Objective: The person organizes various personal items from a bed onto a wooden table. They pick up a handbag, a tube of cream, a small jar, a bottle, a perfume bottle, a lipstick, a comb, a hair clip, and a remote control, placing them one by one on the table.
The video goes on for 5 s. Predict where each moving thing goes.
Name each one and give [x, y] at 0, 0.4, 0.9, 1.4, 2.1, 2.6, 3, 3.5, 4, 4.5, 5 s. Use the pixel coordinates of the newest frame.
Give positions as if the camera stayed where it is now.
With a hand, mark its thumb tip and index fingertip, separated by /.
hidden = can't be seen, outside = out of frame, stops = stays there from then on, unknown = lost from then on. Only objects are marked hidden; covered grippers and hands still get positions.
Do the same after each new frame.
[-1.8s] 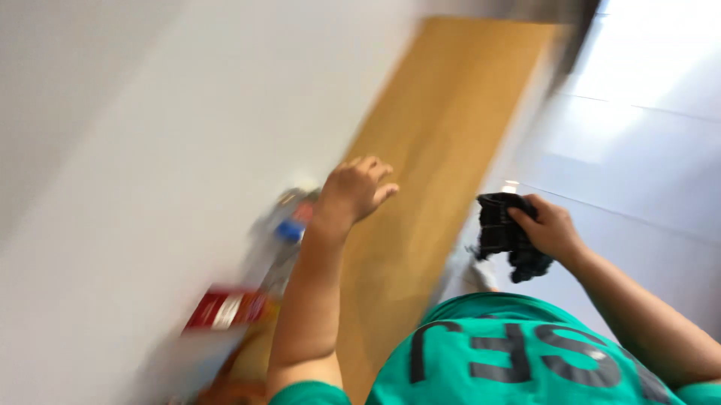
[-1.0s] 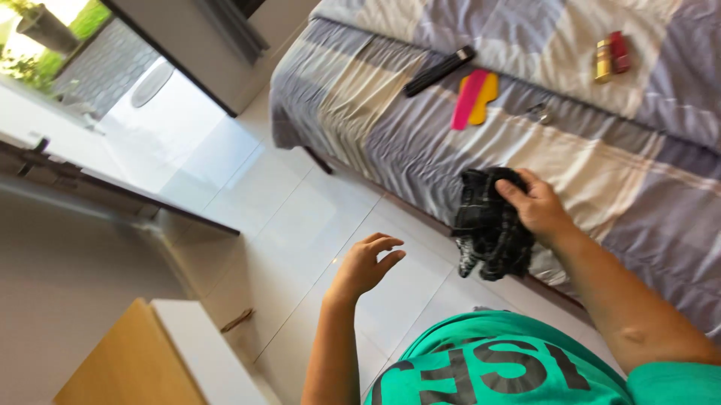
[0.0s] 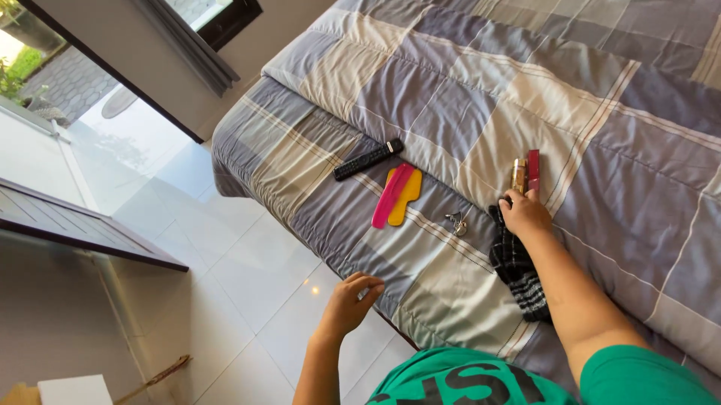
black plaid cloth: [518, 264] [524, 303] [361, 324] [322, 399] outside outside outside outside outside stops
small gold bottle: [518, 175] [468, 266] [341, 273] outside outside outside outside outside outside outside outside
left hand: [379, 287]/[381, 282] [453, 263]/[458, 242] [345, 283]/[346, 256] outside/[268, 389] outside outside outside outside outside outside outside
right hand: [498, 204]/[506, 194] [482, 278]/[476, 272] [377, 349]/[356, 327] [318, 356]/[304, 360] outside outside outside outside outside outside outside

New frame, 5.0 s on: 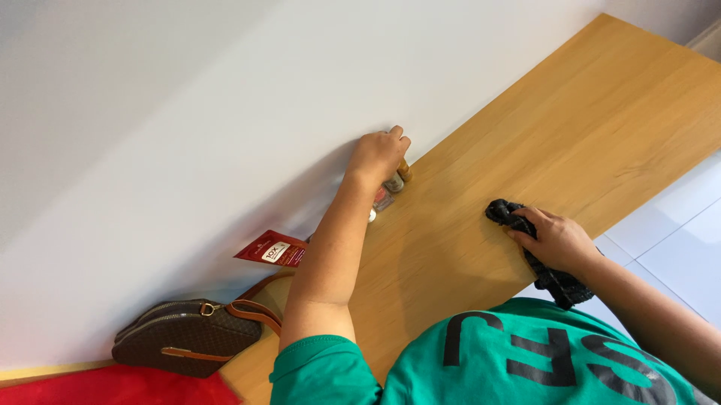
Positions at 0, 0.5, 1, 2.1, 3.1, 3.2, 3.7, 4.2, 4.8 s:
black plaid cloth: [543, 256] [597, 311] outside outside outside outside outside outside [527, 306]
small gold bottle: [403, 170] [377, 158] stops
red lipstick box: hidden hidden hidden outside outside outside outside [628, 365] [508, 264]
left hand: [389, 154]/[393, 151] [530, 194]/[500, 193] outside outside outside outside outside [622, 362]/[645, 323] [514, 274]/[507, 249]
right hand: [510, 234]/[516, 213] [583, 271]/[596, 258] outside outside outside outside outside [636, 402]/[655, 383] [517, 290]/[533, 265]

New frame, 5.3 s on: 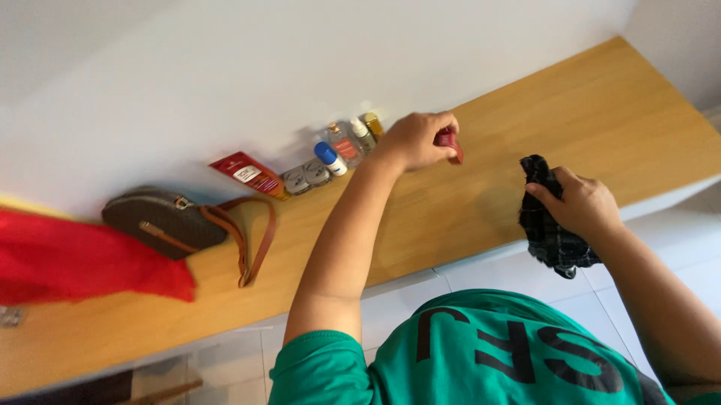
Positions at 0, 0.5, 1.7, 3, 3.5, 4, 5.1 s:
black plaid cloth: [552, 223] [558, 218] [573, 221] outside outside outside [360, 245]
red lipstick box: [449, 145] [410, 124] [413, 93] stops
pink and yellow combs: hidden hidden hidden hidden outside outside [471, 144]
left hand: [457, 151]/[456, 132] [399, 119]/[403, 118] [512, 165]/[516, 143] outside outside outside [383, 222]/[380, 214]
right hand: [529, 188]/[556, 188] [520, 185]/[537, 177] [555, 183]/[572, 175] outside outside outside [487, 186]/[512, 138]

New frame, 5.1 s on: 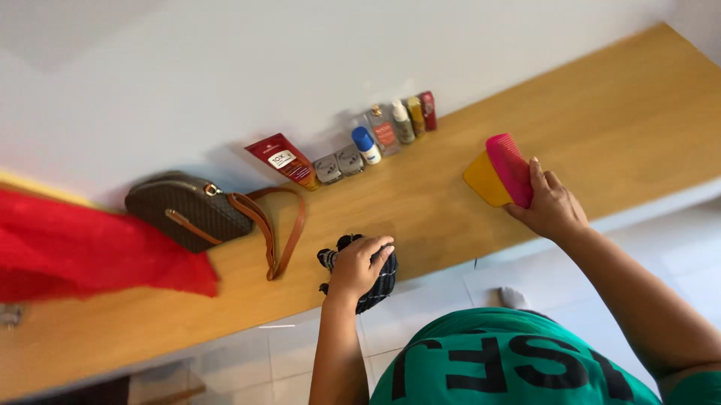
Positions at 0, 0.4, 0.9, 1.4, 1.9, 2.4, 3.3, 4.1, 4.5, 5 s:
black plaid cloth: [366, 273] [372, 265] [379, 265] [378, 264] [384, 265] [399, 253] [542, 234] outside outside outside
pink and yellow combs: [501, 173] [474, 138] [452, 131] [459, 131] [457, 131] [480, 103] stops
left hand: [392, 248]/[389, 239] [396, 225]/[391, 221] [382, 224]/[377, 223] [380, 223]/[375, 223] [382, 223]/[377, 223] [407, 210]/[401, 208] [604, 263]/[594, 251] outside outside outside
right hand: [506, 210]/[535, 158] [497, 155]/[491, 111] [484, 125]/[463, 111] [476, 143]/[468, 123] [478, 142]/[468, 108] [501, 138]/[498, 134] [636, 371]/[680, 372] outside outside outside

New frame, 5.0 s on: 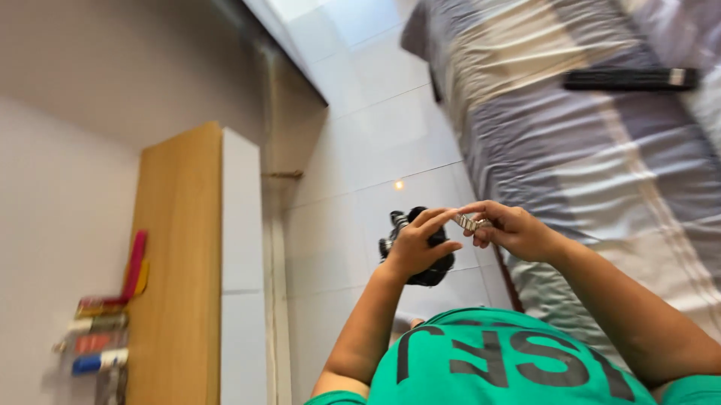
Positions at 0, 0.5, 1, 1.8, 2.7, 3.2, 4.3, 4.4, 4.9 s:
black plaid cloth: [421, 250] [300, 340] outside outside outside [157, 387] [332, 192] [355, 173] [389, 166]
silver wristwatch: [470, 223] [335, 313] [169, 364] [146, 356] [123, 364] [140, 350] stops
black remote control: [630, 80] [630, 80] [630, 80] [630, 80] [630, 80] [630, 80] [630, 80] [630, 80] [545, 119]
left hand: [458, 243]/[452, 213] [335, 323]/[327, 311] [157, 383]/[157, 387] [145, 377]/[142, 377] [135, 383]/[124, 372] [155, 339]/[153, 336] [344, 167]/[347, 164] [371, 149]/[373, 147] [416, 149]/[416, 147]
right hand: [478, 230]/[461, 212] [349, 309]/[347, 303] [198, 334]/[211, 330] [150, 333]/[153, 329] [141, 347]/[130, 350] [177, 314]/[164, 315] [462, 179]/[474, 162] [495, 175]/[508, 160] [553, 131]/[564, 102]

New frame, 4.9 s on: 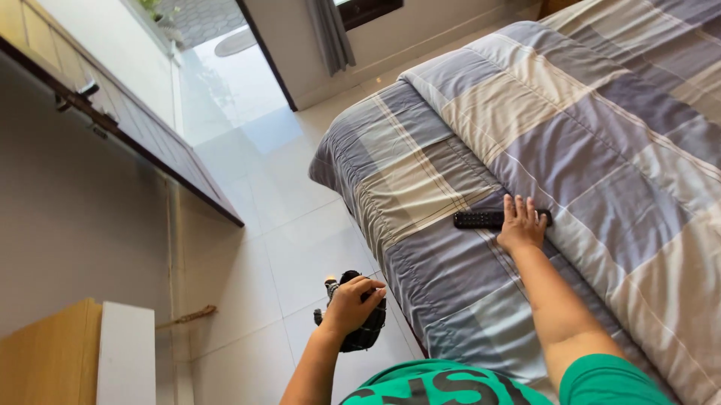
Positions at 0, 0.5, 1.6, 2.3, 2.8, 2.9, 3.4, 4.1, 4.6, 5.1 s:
black plaid cloth: [358, 315] [369, 362] outside outside outside outside outside hidden hidden hidden
black remote control: [500, 219] [445, 271] outside outside hidden hidden hidden hidden hidden hidden
left hand: [384, 290]/[382, 284] [391, 335]/[388, 328] outside outside outside outside outside unknown
right hand: [508, 223]/[509, 194] [465, 286]/[462, 261] outside outside outside outside outside unknown

